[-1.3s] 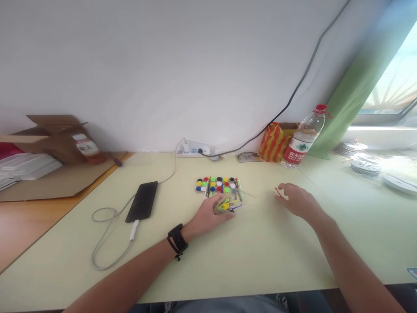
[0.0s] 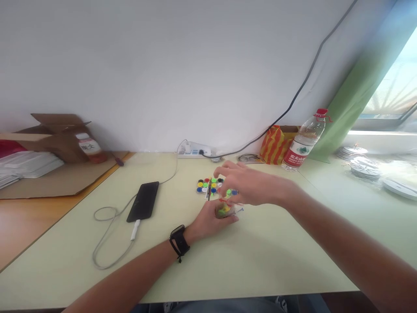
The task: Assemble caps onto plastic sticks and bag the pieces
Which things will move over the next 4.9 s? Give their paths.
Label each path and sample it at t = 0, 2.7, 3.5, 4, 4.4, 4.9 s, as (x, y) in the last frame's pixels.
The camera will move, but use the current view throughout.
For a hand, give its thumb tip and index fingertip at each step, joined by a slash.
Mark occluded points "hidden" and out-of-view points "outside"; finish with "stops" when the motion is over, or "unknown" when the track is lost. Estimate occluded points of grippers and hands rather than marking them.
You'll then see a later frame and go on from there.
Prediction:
red plastic stick with red cap: (228, 200) (233, 209) (231, 205) (230, 205) (229, 207) (228, 210)
small clear plastic bag of colored pieces: (228, 210) (229, 220) (229, 211) (228, 212) (228, 218) (228, 220)
left hand: (238, 218)/(229, 218) (236, 209)/(239, 202) (221, 202)/(221, 205) (218, 201)/(218, 203) (229, 203)/(228, 197) (229, 200)/(223, 203)
right hand: (229, 197)/(230, 204) (237, 220)/(235, 219) (237, 196)/(237, 201) (241, 199)/(239, 202) (240, 200)/(238, 195) (234, 204)/(234, 194)

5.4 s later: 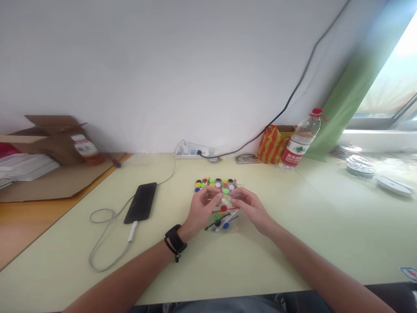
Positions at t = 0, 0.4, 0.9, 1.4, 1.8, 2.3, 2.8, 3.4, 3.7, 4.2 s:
red plastic stick with red cap: (224, 209) (226, 208) (226, 207) (225, 209) (224, 207) (224, 205) (223, 203) stops
small clear plastic bag of colored pieces: (223, 217) (227, 215) (229, 214) (227, 216) (228, 214) (227, 212) (225, 211) (226, 210) stops
left hand: (224, 194)/(221, 196) (219, 191)/(220, 187) (219, 194)/(218, 191) (221, 194)/(221, 194) (219, 194)/(220, 193) (215, 192)/(218, 191) (218, 194)/(218, 191) stops
right hand: (233, 200)/(232, 198) (238, 193)/(234, 190) (240, 192)/(237, 192) (236, 193)/(234, 194) (233, 196)/(232, 195) (237, 193)/(233, 192) (233, 194)/(232, 193) (236, 194)/(233, 192) (234, 193)/(234, 194) (239, 194)/(234, 192)

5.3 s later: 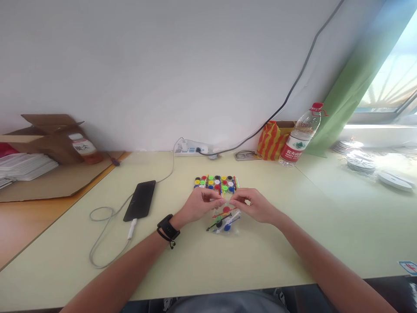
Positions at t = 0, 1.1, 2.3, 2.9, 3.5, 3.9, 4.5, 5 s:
small clear plastic bag of colored pieces: (225, 219) (276, 165) stops
blue plastic stick: hidden hidden (237, 186) (237, 186) (240, 184) (242, 178) (237, 177) (229, 176)
left hand: (226, 203)/(223, 206) (229, 206)/(229, 218) (230, 222)/(228, 226) (230, 222)/(228, 226) (231, 220)/(229, 225) (231, 218)/(230, 224) (232, 212)/(230, 216) (224, 200)/(222, 205)
right hand: (230, 203)/(232, 210) (256, 180)/(258, 178) (232, 201)/(241, 200) (236, 198)/(240, 203) (243, 196)/(244, 200) (248, 187)/(250, 191) (246, 182)/(240, 183) (233, 192)/(226, 183)

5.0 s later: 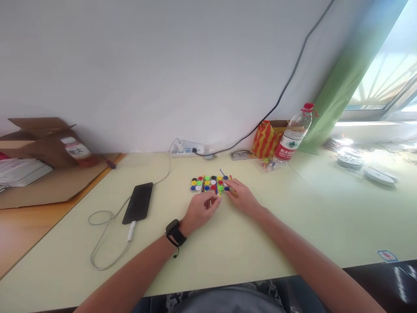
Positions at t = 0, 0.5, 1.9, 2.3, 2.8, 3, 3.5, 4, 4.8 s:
blue plastic stick: (225, 177) (222, 179) (215, 193) (213, 195) (213, 201) (214, 201) (219, 198) (219, 196) (224, 204)
blue round cap: (227, 189) (222, 194) (218, 194) (216, 194) (217, 198) (218, 198) (218, 193) (218, 193) (222, 198)
left hand: (220, 200)/(218, 205) (222, 200)/(224, 191) (221, 199)/(220, 191) (220, 199)/(218, 193) (221, 204)/(217, 201) (221, 202)/(218, 200) (218, 198)/(217, 191) (218, 198)/(217, 192) (221, 203)/(221, 196)
right hand: (229, 192)/(222, 183) (226, 195)/(222, 188) (227, 195)/(222, 196) (225, 197)/(221, 196) (223, 199)/(222, 198) (224, 198)/(222, 195) (229, 193)/(225, 178) (228, 193)/(242, 204) (223, 199)/(227, 204)

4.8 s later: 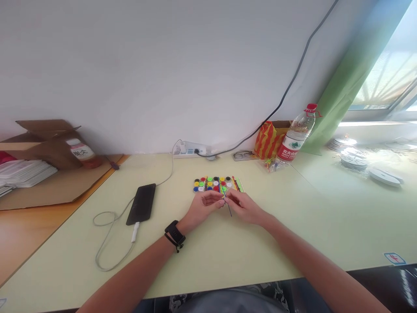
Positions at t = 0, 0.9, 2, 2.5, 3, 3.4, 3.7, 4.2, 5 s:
blue plastic stick: (227, 204) hidden (264, 184) stops
blue round cap: (225, 199) hidden (264, 185) stops
green plastic stick: (240, 185) (240, 185) (242, 187) (242, 185) (235, 189) (232, 188) (232, 190) (229, 207) (217, 201)
green round cap: (224, 190) (224, 190) (224, 190) (224, 190) (224, 190) (224, 190) (227, 192) (226, 210) (223, 202)
left hand: (225, 203)/(224, 197) (226, 201)/(224, 206) (227, 205)/(226, 209) (228, 207)/(226, 210) (229, 209)/(227, 212) (229, 209)/(227, 213) (228, 207)/(226, 212) (230, 214)/(227, 211) (229, 207)/(230, 201)
right hand: (226, 200)/(230, 205) (249, 185)/(249, 185) (245, 187)/(242, 189) (242, 186)/(242, 187) (237, 193)/(232, 190) (237, 194)/(230, 192) (241, 193)/(237, 193) (239, 204)/(238, 208) (227, 204)/(228, 201)

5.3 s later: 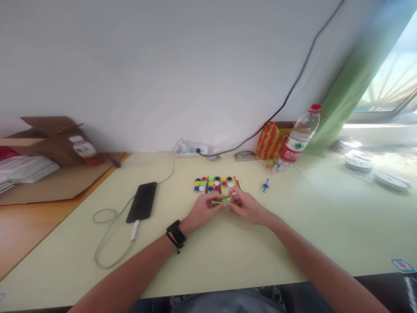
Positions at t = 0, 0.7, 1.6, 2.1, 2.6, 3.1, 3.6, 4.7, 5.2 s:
green plastic stick: (220, 202) (225, 201) (225, 198) (225, 196) (225, 200) (225, 200) (223, 193) (224, 198) (224, 199)
left hand: (229, 206)/(231, 201) (228, 208)/(227, 205) (223, 198)/(221, 193) (225, 200)/(223, 195) (223, 196)/(221, 193) stops
right hand: (228, 205)/(231, 201) (231, 198)/(231, 197) (233, 196)/(239, 204) (227, 202)/(231, 205) (232, 200)/(229, 182) (232, 197)/(228, 187) (230, 202)/(223, 186) (228, 202)/(230, 203) (231, 200)/(229, 182)

